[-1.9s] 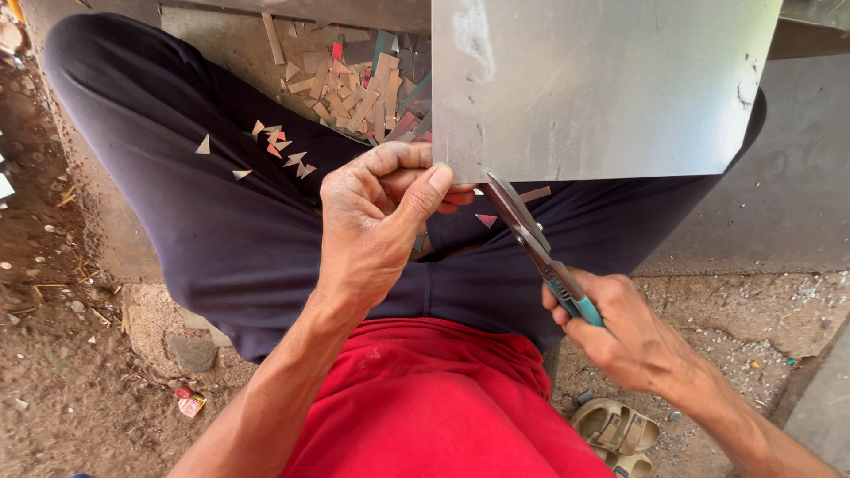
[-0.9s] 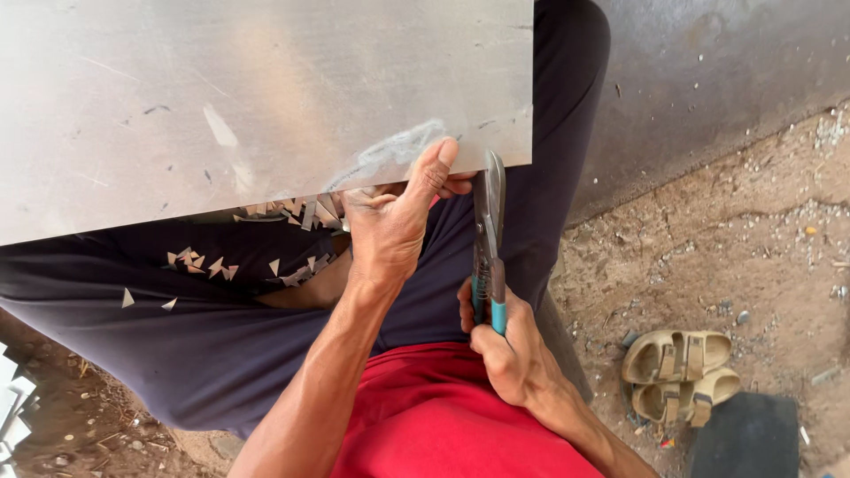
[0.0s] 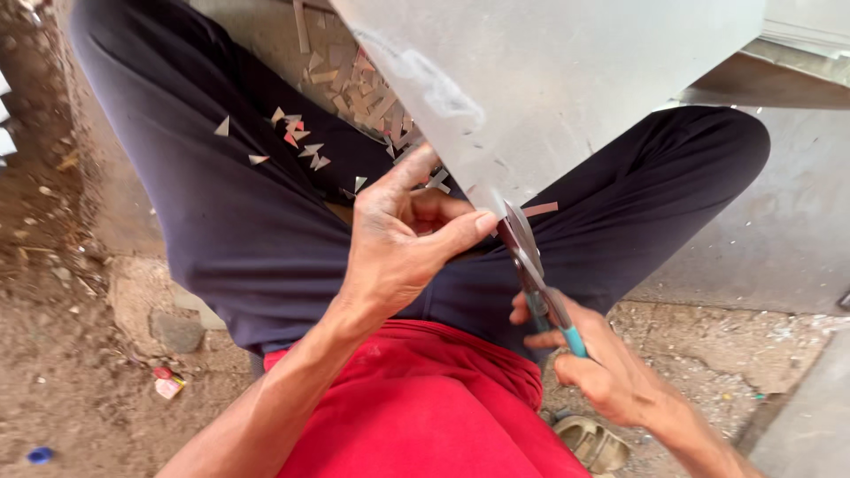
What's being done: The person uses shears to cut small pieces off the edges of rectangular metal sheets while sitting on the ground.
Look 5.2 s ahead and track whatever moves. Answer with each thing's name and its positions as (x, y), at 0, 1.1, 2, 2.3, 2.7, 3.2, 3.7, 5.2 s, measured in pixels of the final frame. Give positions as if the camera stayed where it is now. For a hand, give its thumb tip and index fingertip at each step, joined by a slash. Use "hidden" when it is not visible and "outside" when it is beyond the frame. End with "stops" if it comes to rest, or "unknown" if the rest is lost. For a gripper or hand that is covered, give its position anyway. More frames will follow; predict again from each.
metal shears with teal handles: (534, 276) (578, 295) (563, 276) (561, 266) (581, 235) (580, 221) (576, 196) (356, 191)
rectangular metal sheet: (545, 73) (443, 24) outside outside outside outside outside outside
rectangular metal sheet: (810, 20) (810, 20) (810, 20) (810, 20) (810, 20) (810, 20) (810, 20) outside
left hand: (487, 219)/(465, 137) (629, 202)/(626, 204) (606, 185)/(584, 180) (651, 193)/(626, 183) (653, 206)/(634, 194) (167, 84)/(237, 155) unknown
right hand: (564, 365)/(523, 302) (549, 367)/(532, 315) (575, 326)/(569, 316) (549, 312)/(543, 292) (557, 294)/(545, 275) (553, 267)/(542, 254) (540, 243)/(536, 230) (427, 243)/(393, 224)

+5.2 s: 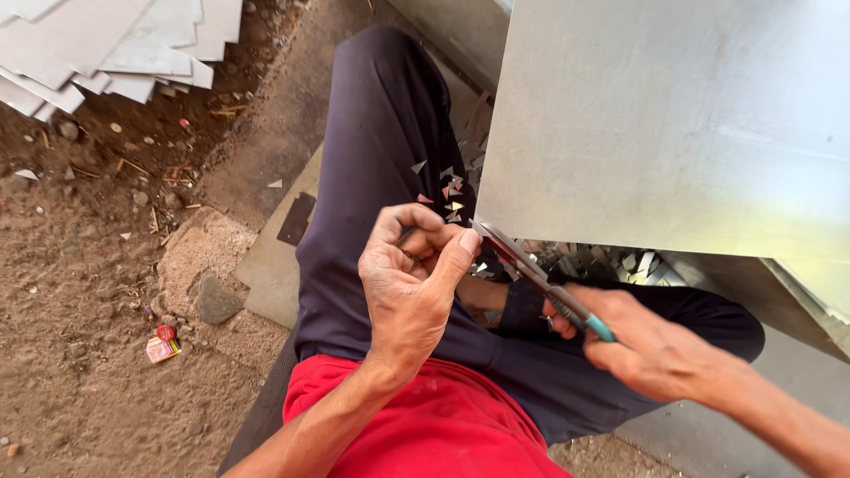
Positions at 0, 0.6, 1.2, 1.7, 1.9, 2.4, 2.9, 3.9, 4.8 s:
metal shears with teal handles: (542, 283) (571, 330) (592, 376) (590, 344) (590, 346) (615, 387) (615, 380) (568, 349) (588, 399)
rectangular metal sheet: (671, 126) (659, 144) (639, 216) (634, 224) (633, 230) (484, 162) (474, 170) (593, 203) (559, 174)
left hand: (468, 235)/(444, 221) (544, 76)/(493, 136) (602, 270)/(602, 263) (589, 262)/(585, 262) (622, 171)/(568, 206) (684, 319)/(667, 310) (674, 323)/(659, 311) (563, 291)/(559, 232) (576, 290)/(574, 284)
right hand: (595, 352)/(555, 320) (599, 394)/(597, 385) (596, 455)/(571, 399) (612, 412)/(601, 406) (612, 412)/(607, 408) (587, 449)/(571, 411) (586, 435)/(569, 421) (590, 432)/(548, 363) (566, 461)/(553, 447)

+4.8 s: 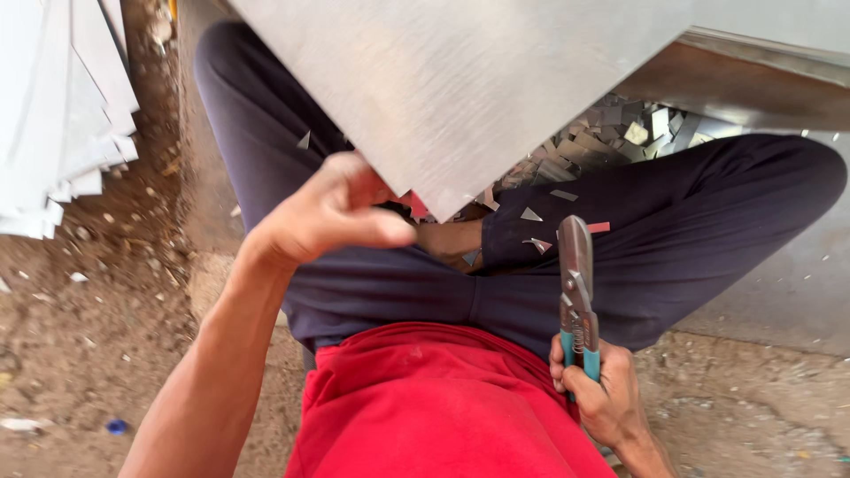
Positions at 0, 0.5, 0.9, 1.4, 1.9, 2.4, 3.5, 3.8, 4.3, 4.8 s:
metal shears with teal handles: (578, 299) (598, 302) (604, 294) (635, 321) (616, 293) (460, 236) (572, 279) (574, 281) (560, 261) (554, 288)
rectangular metal sheet: (458, 80) (504, 99) (495, 110) (478, 70) (555, 28) (493, 33) (460, 117) (464, 128) (435, 131) (431, 84)
left hand: (402, 211)/(411, 203) (627, 223)/(626, 218) (616, 233)/(614, 228) (624, 205)/(609, 200) (401, 142)/(431, 154) (377, 157)/(386, 139) (565, 191)/(569, 192) (561, 204)/(564, 202) (543, 211)/(545, 212) (459, 185)/(436, 169)
right hand: (571, 371)/(555, 362) (564, 378)/(552, 316) (571, 355)/(558, 334) (602, 382)/(586, 368) (587, 350)/(572, 336) (469, 314)/(447, 285) (544, 361)/(526, 299) (548, 360)/(530, 306) (528, 323)/(515, 310) (542, 347)/(536, 339)

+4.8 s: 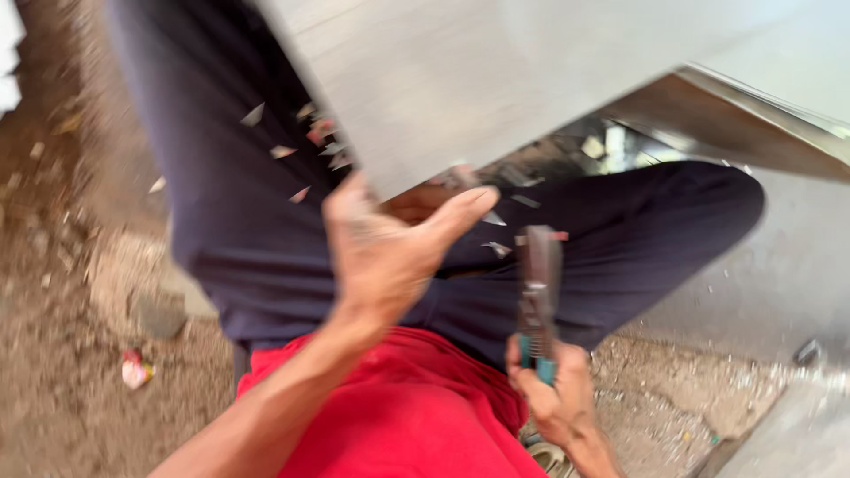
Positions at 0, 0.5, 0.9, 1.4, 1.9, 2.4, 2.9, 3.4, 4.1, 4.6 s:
metal shears with teal handles: (538, 303) (470, 226) (481, 223) (514, 258) (524, 284) (557, 311) (565, 312) (615, 311) (596, 330) (583, 325)
rectangular metal sheet: (465, 73) (477, 47) (460, 48) (536, 96) (535, 78) (573, 35) (629, 2) (575, 88) (586, 147) (576, 150)
left hand: (479, 192)/(453, 169) (372, 161)/(348, 93) (371, 169)/(357, 107) (486, 188)/(470, 132) (506, 196)/(495, 130) (504, 174)/(518, 152) (505, 160)/(520, 155) (561, 218)/(567, 225) (634, 261)/(631, 252) (637, 260)/(626, 243)
right hand: (520, 361)/(514, 352) (502, 313)/(462, 264) (508, 291)/(495, 282) (505, 343)/(485, 290) (530, 359)/(516, 346) (546, 383)/(530, 371) (553, 376)/(536, 362) (580, 384)/(563, 354) (561, 391)/(545, 370) (552, 387)/(539, 372)

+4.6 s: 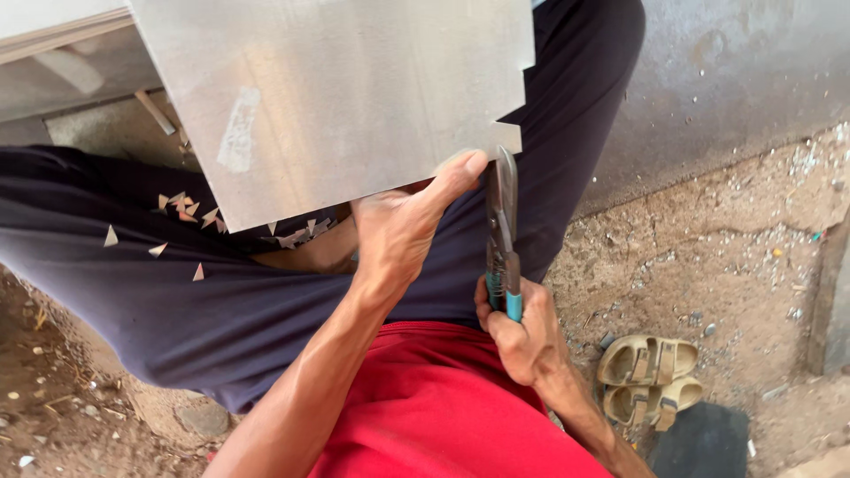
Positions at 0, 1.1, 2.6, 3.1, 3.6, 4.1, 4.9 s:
metal shears with teal handles: (503, 239) (401, 257) (343, 226) (401, 211) (332, 252) (319, 255) (416, 235)
rectangular metal sheet: (339, 96) (427, 78) outside stops
rectangular metal sheet: outside outside outside outside outside outside (216, 141)
left hand: (472, 164)/(464, 149) (296, 228)/(247, 233) outside outside (115, 235)/(109, 198) (100, 241)/(113, 214) (315, 174)/(336, 162)
right hand: (497, 316)/(485, 307) (453, 328)/(442, 321) (398, 295)/(379, 288) (430, 282)/(413, 276) (373, 338)/(345, 309) (359, 326)/(346, 314) (426, 337)/(394, 274)

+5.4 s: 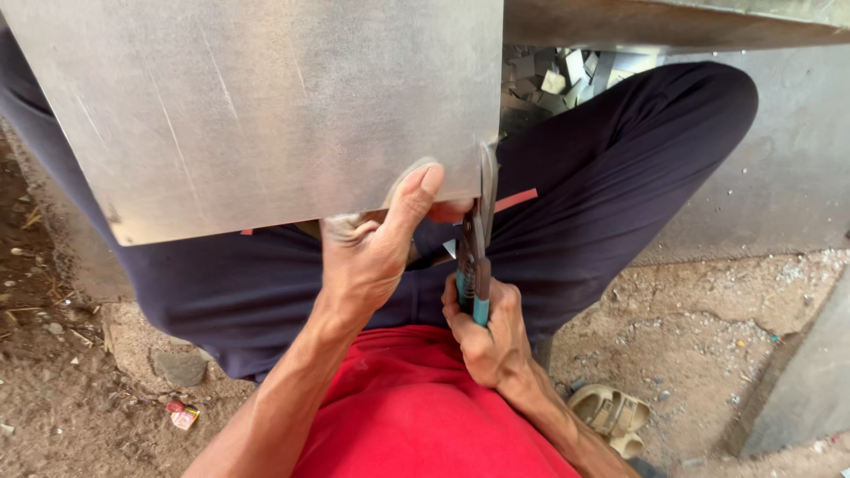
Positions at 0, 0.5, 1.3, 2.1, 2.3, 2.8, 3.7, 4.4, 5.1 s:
metal shears with teal handles: (478, 239) (489, 254) (504, 253) (403, 278) (323, 280) (419, 249) (397, 266) (470, 284) (416, 228)
rectangular metal sheet: (272, 109) (160, 86) (336, 104) (172, 108) (114, 127) (226, 79) (397, 78) outside outside
left hand: (432, 180)/(437, 168) (408, 154)/(376, 148) (493, 185)/(493, 168) (216, 284)/(171, 223) (156, 301)/(108, 234) (287, 247)/(285, 227) (279, 229)/(275, 207) (299, 43)/(339, 78) (239, 200)/(237, 172)
right hand: (460, 316)/(453, 306) (481, 322)/(475, 319) (482, 342)/(465, 311) (456, 356)/(406, 307) (381, 352)/(342, 306) (450, 317)/(437, 297) (441, 354)/(410, 305) (505, 352)/(492, 335) (481, 308)/(451, 272)

